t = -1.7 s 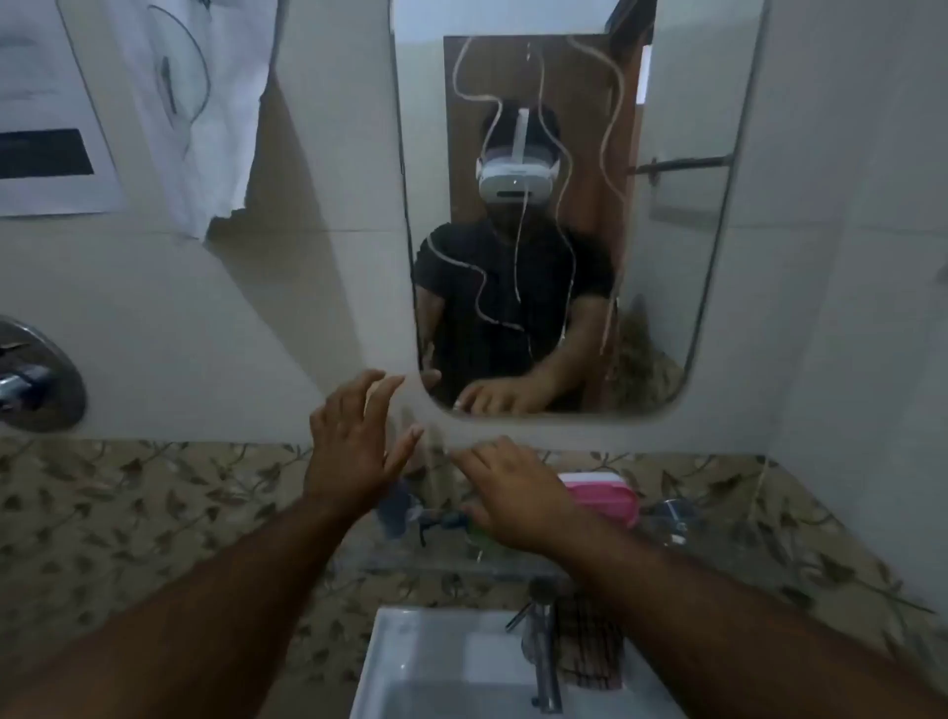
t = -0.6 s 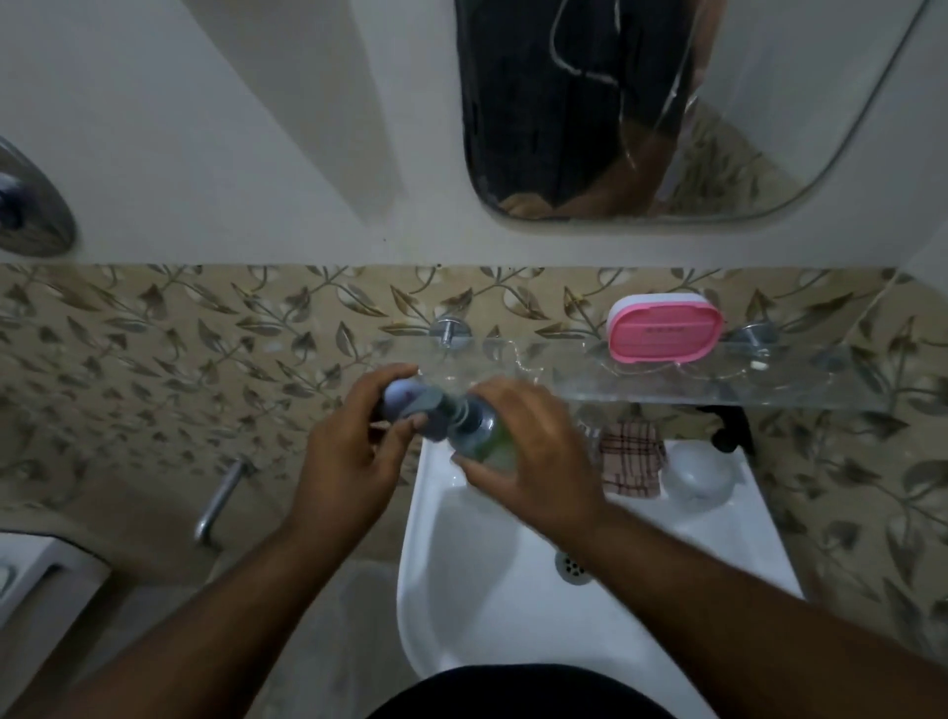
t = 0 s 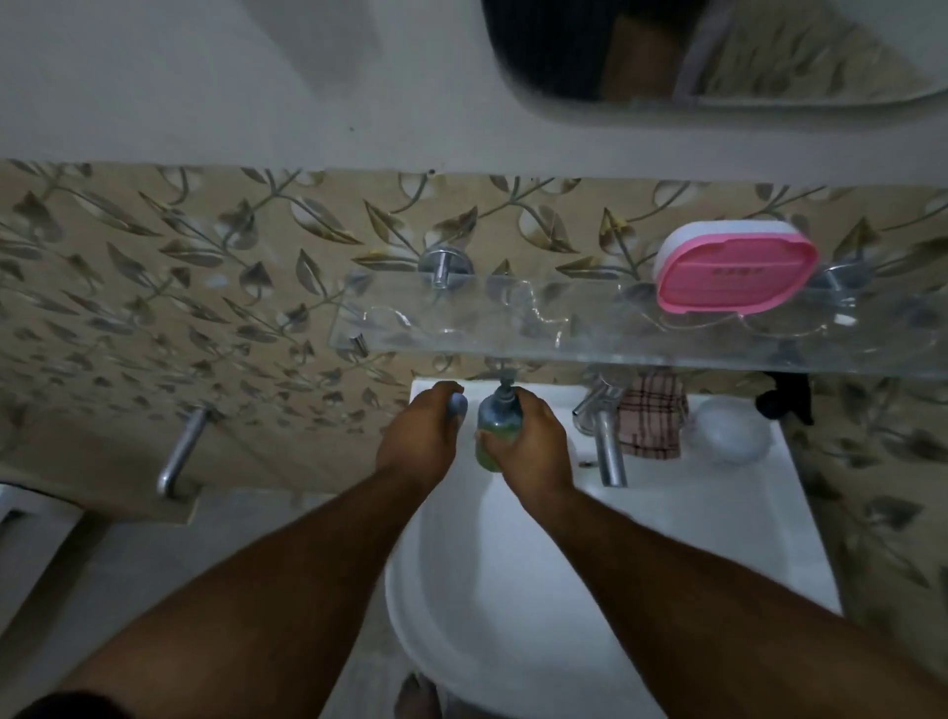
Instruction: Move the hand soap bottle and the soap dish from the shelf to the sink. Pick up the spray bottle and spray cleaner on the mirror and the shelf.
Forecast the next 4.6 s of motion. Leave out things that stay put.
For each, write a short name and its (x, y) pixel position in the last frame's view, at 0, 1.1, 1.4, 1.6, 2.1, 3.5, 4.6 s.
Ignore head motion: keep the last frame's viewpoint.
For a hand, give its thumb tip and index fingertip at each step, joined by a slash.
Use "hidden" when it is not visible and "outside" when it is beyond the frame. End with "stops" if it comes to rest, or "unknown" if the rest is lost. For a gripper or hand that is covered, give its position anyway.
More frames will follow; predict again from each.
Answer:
small blue bottle: (456, 406) (473, 389) stops
green hand soap pump bottle: (498, 427) (508, 392) stops
pink soap dish: (735, 268) (735, 268) (735, 268) (705, 270) (702, 271) (548, 408) (563, 391)
white spray bottle with black trigger: (733, 427) (733, 427) (733, 427) (733, 427) (733, 427) (733, 427) (768, 433)
left hand: (463, 400)/(463, 411) (475, 434)/(474, 391) (522, 308)/(509, 255) (541, 291)/(516, 246) (545, 294)/(514, 256) (533, 308)/(519, 249) (766, 355)/(744, 267)
right hand: (476, 428)/(500, 393) (525, 475)/(544, 412) (664, 393)/(667, 354) (739, 279)/(761, 201) (740, 288)/(766, 220) (547, 426)/(545, 433) (726, 417)/(799, 430)

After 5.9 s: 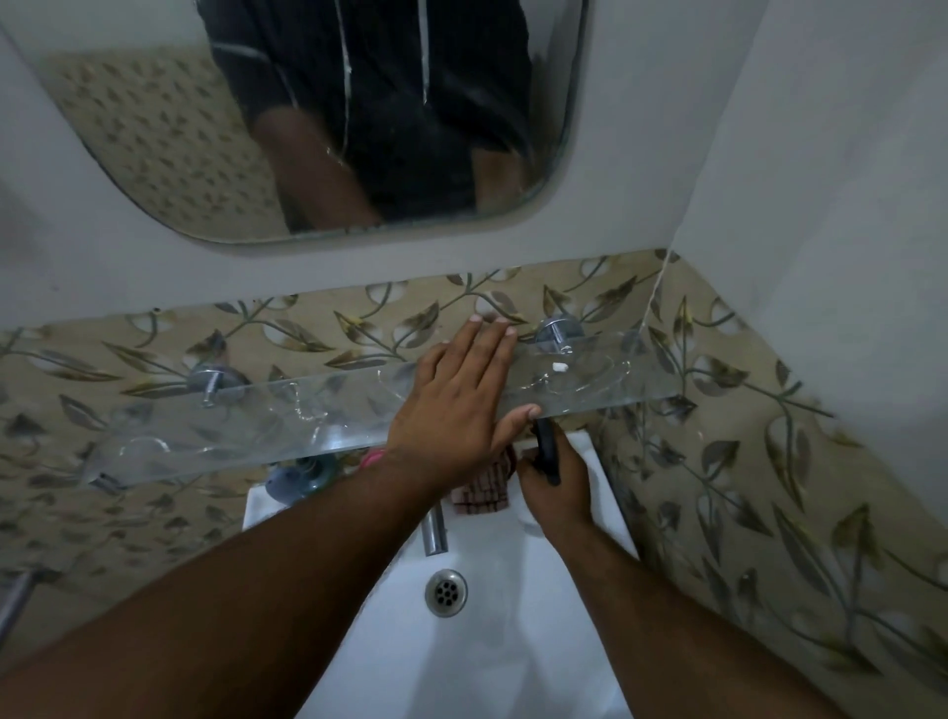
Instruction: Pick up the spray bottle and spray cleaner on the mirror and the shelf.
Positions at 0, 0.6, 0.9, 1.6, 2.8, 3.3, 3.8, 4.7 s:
white spray bottle with black trigger: (544, 474) (456, 366) (343, 226) outside outside (240, 11) (153, 141) (164, 284)
left hand: (530, 400)/(503, 326) (196, 298)/(104, 188) outside outside outside outside outside outside

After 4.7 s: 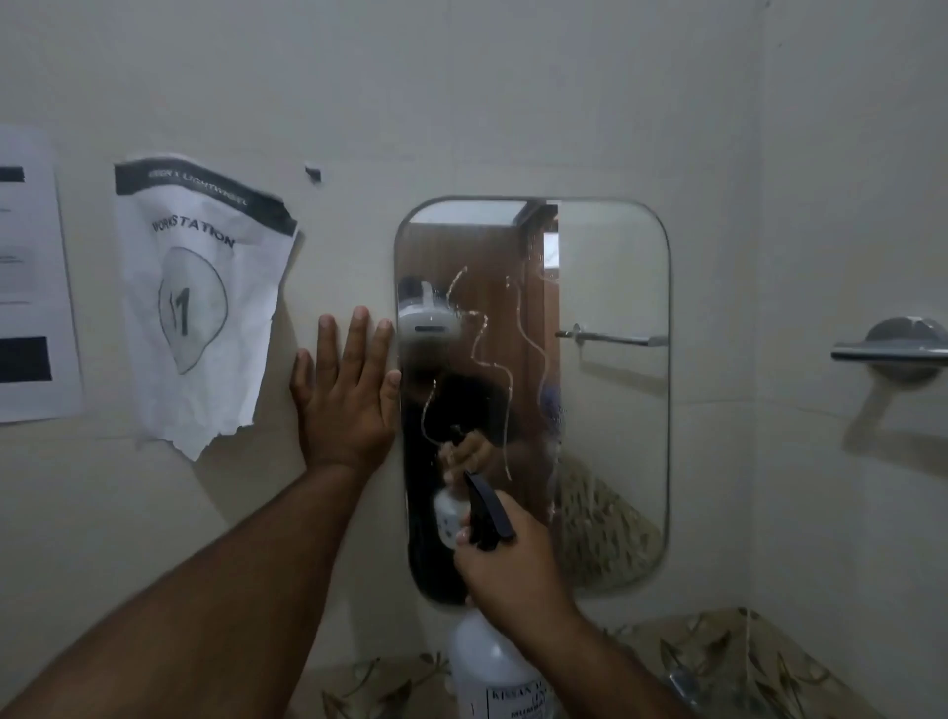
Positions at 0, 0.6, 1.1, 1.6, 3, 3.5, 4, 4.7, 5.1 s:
white spray bottle with black trigger: (499, 652) (506, 677) outside (628, 693) outside outside outside outside outside
left hand: (385, 371)/(372, 319) (385, 371)/(371, 320) (383, 372)/(370, 322) (393, 431)/(373, 382) outside outside outside outside outside
right hand: (466, 541)/(464, 535) (475, 561)/(472, 548) (624, 624)/(620, 615) (611, 585)/(605, 577) outside outside outside outside outside

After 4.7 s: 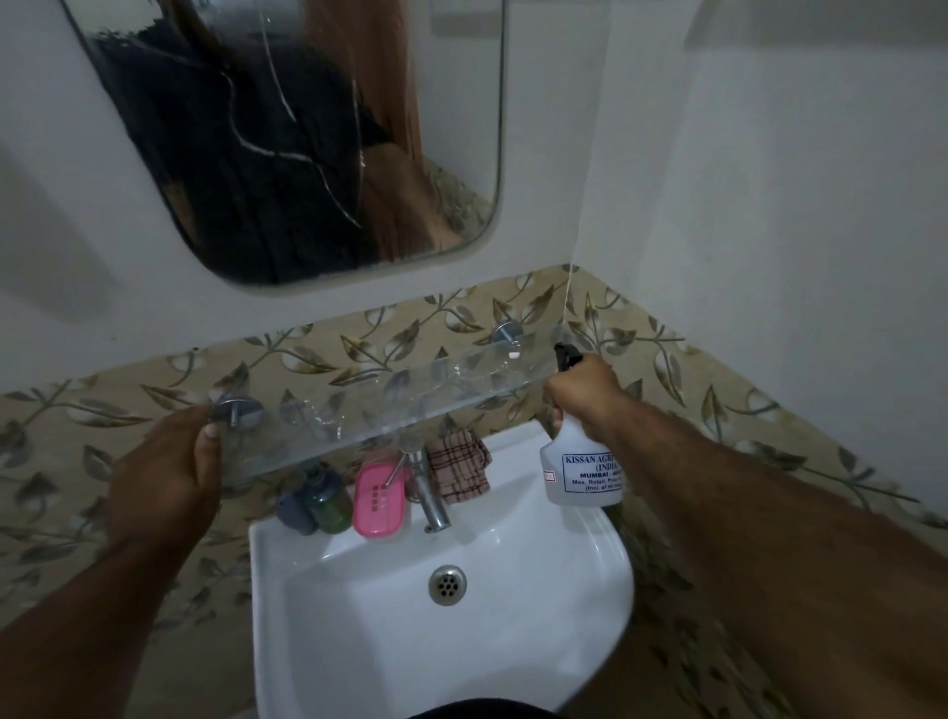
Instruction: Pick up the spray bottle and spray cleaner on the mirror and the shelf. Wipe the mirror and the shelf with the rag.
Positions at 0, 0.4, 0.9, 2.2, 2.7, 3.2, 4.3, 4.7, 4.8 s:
white spray bottle with black trigger: (581, 457) (561, 461) (555, 462) (541, 493) (530, 449) (521, 441) stops
left hand: (208, 426)/(212, 409) (224, 417)/(230, 411) (332, 405)/(328, 377) (374, 413)/(361, 378) (241, 434)/(217, 406) (265, 422)/(239, 401) (184, 428)/(149, 414) (190, 433)/(161, 418) (192, 432)/(164, 417)
right hand: (559, 402)/(555, 392) (541, 403)/(533, 395) (535, 403)/(526, 396) (527, 455)/(522, 431) (513, 410)/(521, 400) (507, 405)/(528, 390) (453, 506)/(439, 460) (464, 477)/(451, 467) (462, 475)/(454, 465)

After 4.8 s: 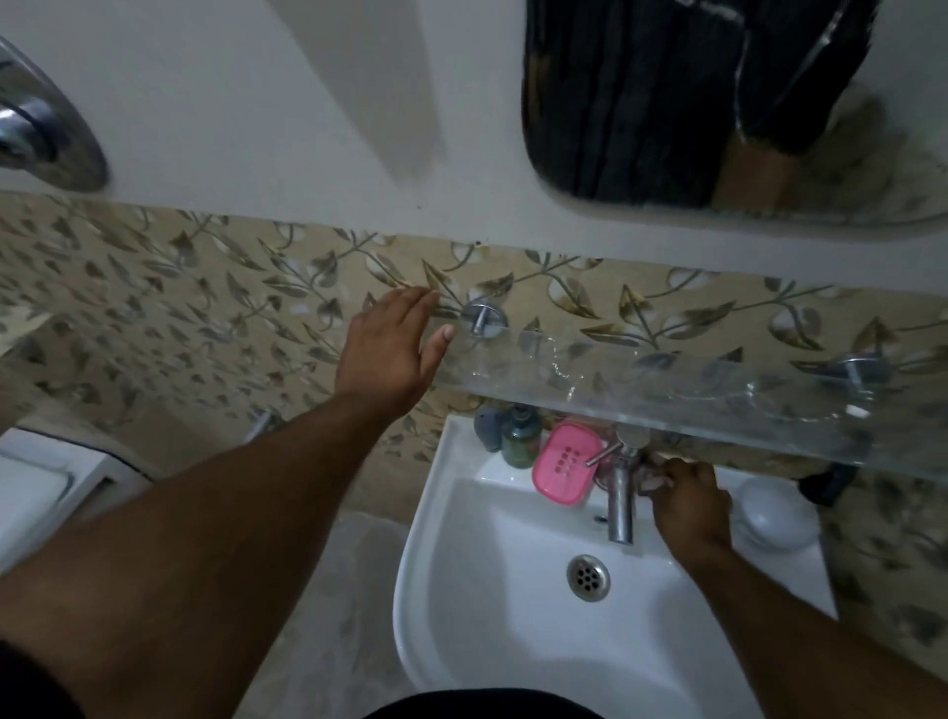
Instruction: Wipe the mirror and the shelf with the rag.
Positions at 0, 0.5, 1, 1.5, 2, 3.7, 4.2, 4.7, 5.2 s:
checkered rag: (656, 470) (684, 549) (616, 483) (668, 357) hidden outside (641, 158) outside hidden
left hand: (442, 324)/(427, 296) (446, 314)/(438, 274) (451, 323)/(443, 282) (456, 282)/(446, 239) outside unknown
right hand: (665, 493)/(660, 475) (711, 566)/(692, 529) (618, 492)/(602, 449) (641, 355)/(647, 315) unknown

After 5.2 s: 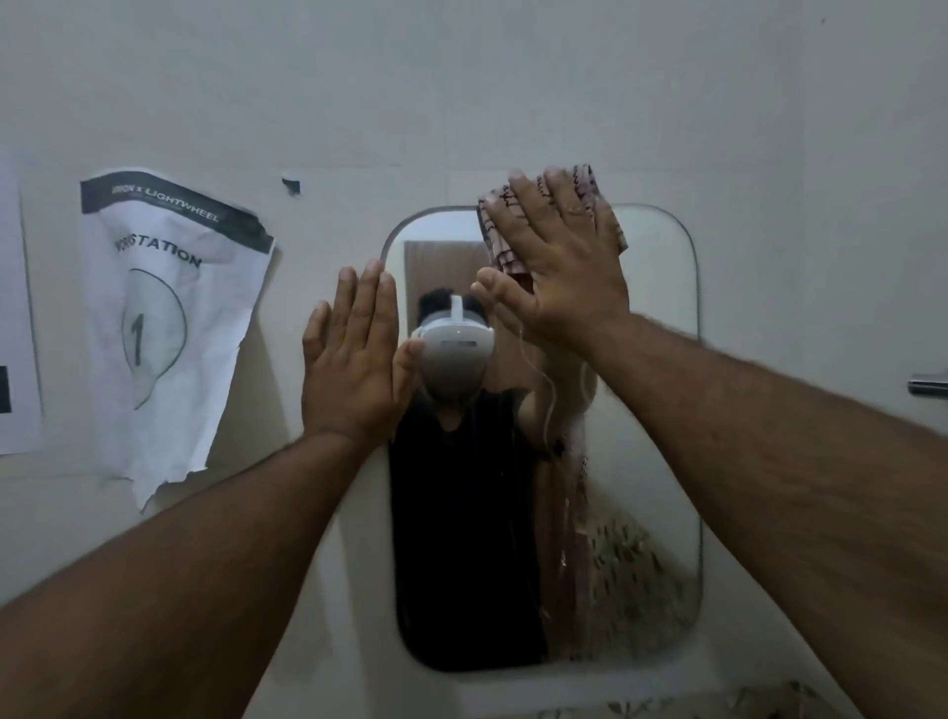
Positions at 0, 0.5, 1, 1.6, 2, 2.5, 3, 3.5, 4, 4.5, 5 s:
checkered rag: (551, 219) (574, 425) (580, 633) (639, 189) (658, 393) (662, 553) (659, 642) (744, 699) outside outside outside
left hand: (406, 336)/(376, 276) (411, 349)/(375, 287) (414, 360)/(377, 293) (413, 362)/(373, 298) (410, 362)/(372, 299) (414, 380)/(368, 317) (408, 470)/(365, 403) outside/(431, 714) outside outside outside
right hand: (492, 267)/(497, 201) (532, 472)/(532, 414) (526, 680)/(484, 642) (595, 236)/(605, 169) (624, 408)/(644, 349) (661, 609)/(633, 541) (671, 714)/(629, 638) outside/(736, 699) outside outside outside

